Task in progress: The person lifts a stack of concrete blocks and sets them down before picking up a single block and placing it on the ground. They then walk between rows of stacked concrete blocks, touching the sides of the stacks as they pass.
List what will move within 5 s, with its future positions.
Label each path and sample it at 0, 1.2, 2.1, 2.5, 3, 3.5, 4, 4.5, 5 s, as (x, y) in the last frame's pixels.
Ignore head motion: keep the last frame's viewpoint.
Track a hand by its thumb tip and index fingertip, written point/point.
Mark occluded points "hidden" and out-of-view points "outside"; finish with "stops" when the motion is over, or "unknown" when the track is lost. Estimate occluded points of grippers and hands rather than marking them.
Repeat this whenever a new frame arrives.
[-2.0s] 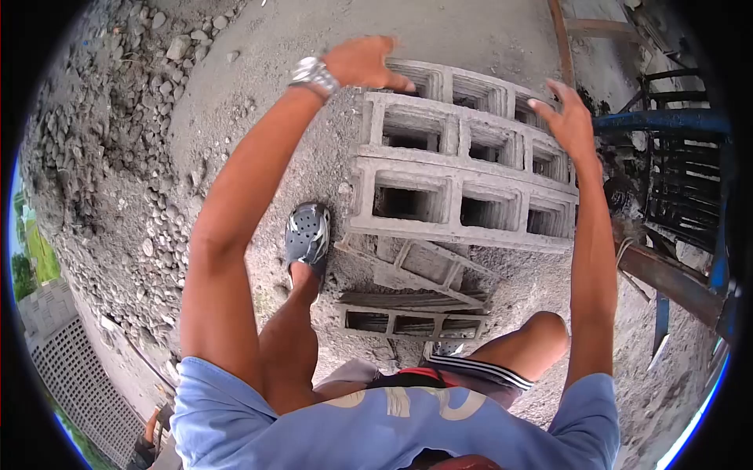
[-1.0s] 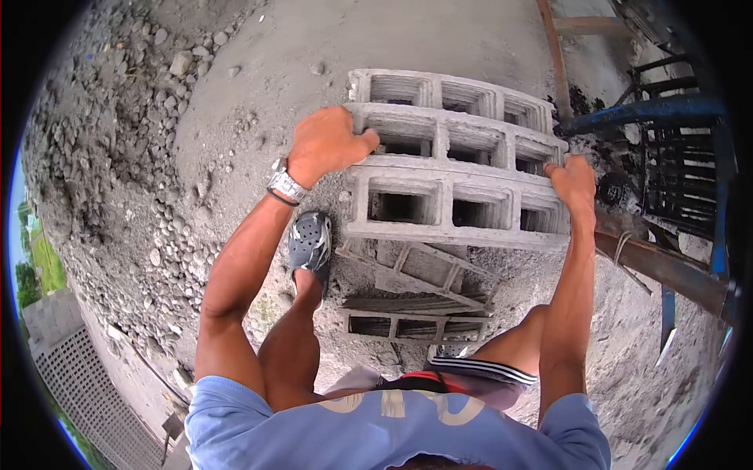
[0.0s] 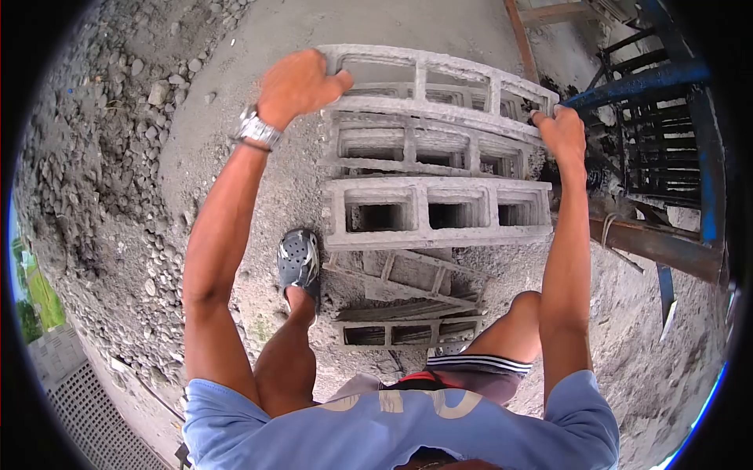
stack of grey three-hole concrete block plates: (454, 87) (437, 104) stops
left hand: (344, 75)/(312, 86) (359, 96)/(359, 75) (359, 157)/(313, 180) (358, 156)/(321, 175) (354, 162)/(327, 167) (362, 165)/(349, 155) (346, 164)/(337, 157) (341, 158)/(325, 156) (349, 154)/(321, 159)
right hand: (538, 113)/(551, 121) (498, 100)/(502, 86) (540, 162)/(542, 181) (517, 163)/(530, 174) (513, 164)/(525, 170) (522, 157)/(533, 177) (516, 163)/(526, 174) (520, 164)/(526, 173) (519, 157)/(527, 166)

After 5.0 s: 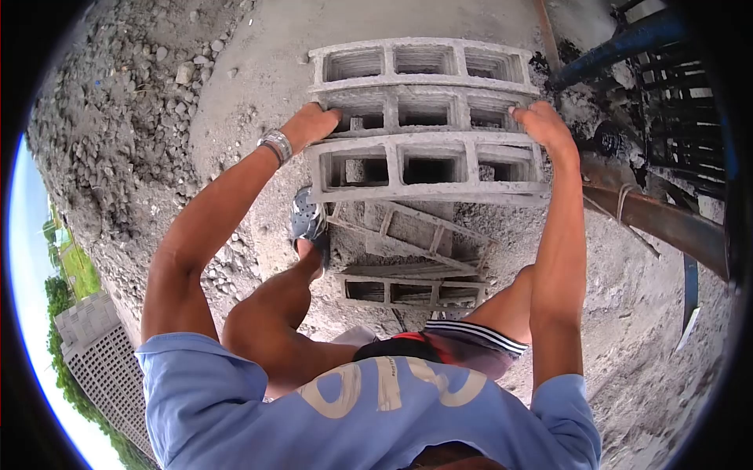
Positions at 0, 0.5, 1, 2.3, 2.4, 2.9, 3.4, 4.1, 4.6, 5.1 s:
stack of grey three-hole concrete block plates: (432, 163) (432, 163) (431, 167) (432, 114) stops
left hand: (341, 113)/(321, 120) (309, 160)/(298, 180) (330, 168)/(312, 178) (330, 113)/(309, 123) (330, 117)/(310, 126) (333, 111)/(310, 123) (331, 114)/(307, 127) (312, 65)/(298, 55) (320, 85)/(313, 72) (331, 169)/(313, 177)
right hand: (515, 112)/(529, 123) (528, 140)/(548, 164) (537, 176)/(553, 182) (526, 130)/(544, 133) (526, 132)/(542, 134) (521, 123)/(539, 131) (519, 126)/(536, 135) (540, 92)/(551, 92) (529, 92)/(540, 85) (529, 177)/(553, 192)

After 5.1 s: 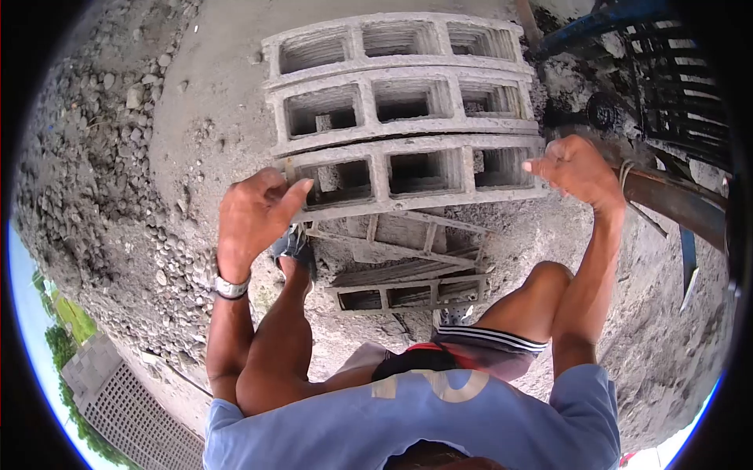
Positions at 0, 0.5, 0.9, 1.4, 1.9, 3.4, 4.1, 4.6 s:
single thin grey three-hole plate: (401, 233) (401, 233) (401, 233) (401, 233) (401, 233) (408, 274) (410, 287) (410, 287)
left hand: (302, 187)/(283, 198) (288, 181)/(268, 195) (298, 190)/(280, 201) (306, 187)/(286, 204) (250, 189)/(266, 204) (319, 287)/(319, 271) (355, 322)/(334, 313) (340, 318)/(328, 309)
right hand: (531, 165)/(559, 180) (537, 163)/(559, 175) (530, 171)/(553, 181) (515, 171)/(538, 181) (572, 149)/(539, 156) (495, 281)/(500, 273) (483, 309)/(493, 292) (477, 299)/(486, 293)

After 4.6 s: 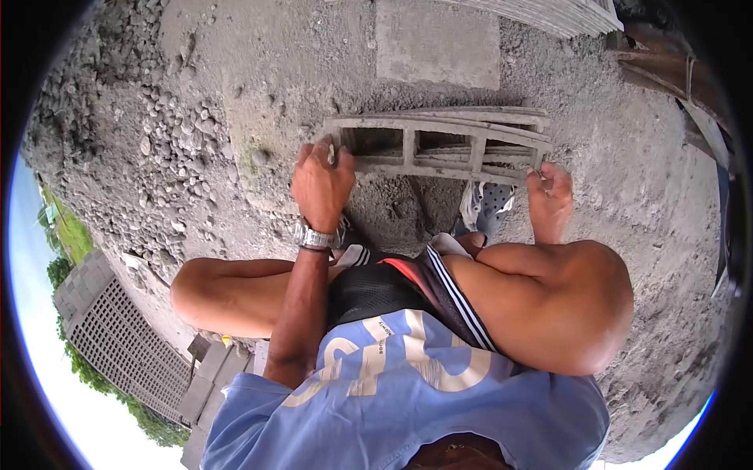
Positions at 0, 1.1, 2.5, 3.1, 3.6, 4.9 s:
short stack of grey three-hole plates: (442, 147) (445, 141) (465, 34) (462, 20) (459, 24) (464, 19)
left hand: (341, 149)/(326, 137) (360, 141)/(342, 148) (305, 3)/(312, 21) (271, 40)/(304, 13) (267, 47)/(305, 14) (266, 9)/outside
right hand: (532, 171)/(543, 167) (523, 139)/(530, 132) (591, 68)/(575, 73) (618, 84)/(584, 52) (617, 98)/(583, 61) (541, 73)/(543, 49)

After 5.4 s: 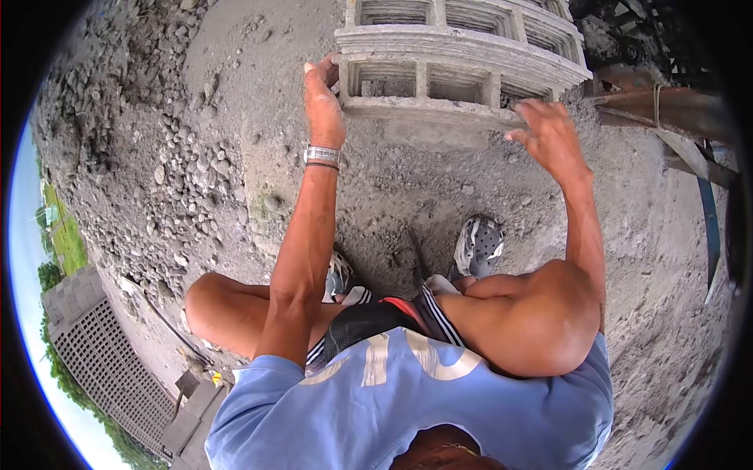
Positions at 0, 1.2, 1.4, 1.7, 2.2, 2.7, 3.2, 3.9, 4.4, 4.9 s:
short stack of grey three-hole plates: (458, 89) (458, 89) (458, 89) (458, 88) (457, 86) (457, 89) (457, 87) (457, 87) (448, 86) (435, 86)
left hand: (309, 65)/(338, 54) (279, 75)/(319, 55) (290, 70)/(329, 49) (305, 64)/(339, 48) (300, 73)/(334, 63) (296, 82)/(334, 66) (296, 85)/(335, 68) (297, 80)/(335, 66) (311, 78)/(335, 65) (306, 62)/(337, 63)
right hand: (516, 130)/(519, 107) (552, 118)/(565, 101) (607, 134)/(587, 114) (592, 108)/(566, 90) (597, 119)/(559, 92) (597, 142)/(566, 107) (585, 143)/(559, 116) (587, 115)/(555, 99) (565, 96)/(549, 88) (532, 97)/(530, 97)

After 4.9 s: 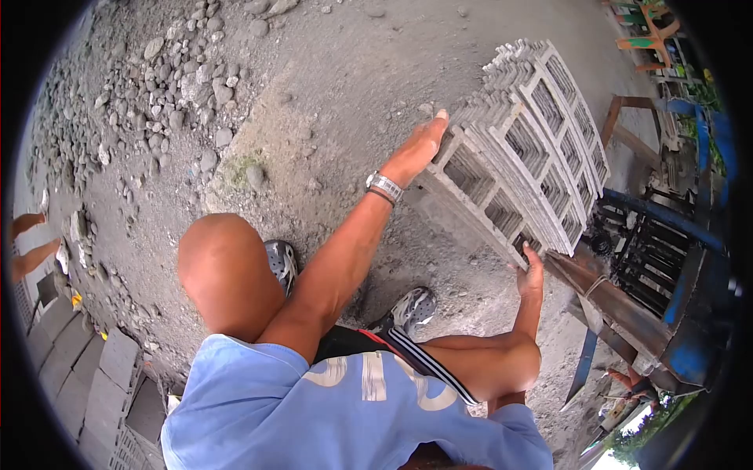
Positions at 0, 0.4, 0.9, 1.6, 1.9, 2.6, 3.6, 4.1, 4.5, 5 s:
short stack of grey three-hole plates: (499, 214) (509, 227) (505, 219) (497, 244) (497, 244) (497, 244) hidden hidden hidden hidden
left hand: (443, 115)/(441, 122) (457, 129)/(449, 125) (445, 119)/(439, 117) (271, 116)/(297, 162) (175, 225)/(279, 251) unknown
right hand: (529, 245)/(523, 238) (528, 256)/(524, 252) (525, 249)/(520, 244) (580, 268)/(575, 278) (613, 106)/(537, 89) (612, 451)/(596, 415) unknown

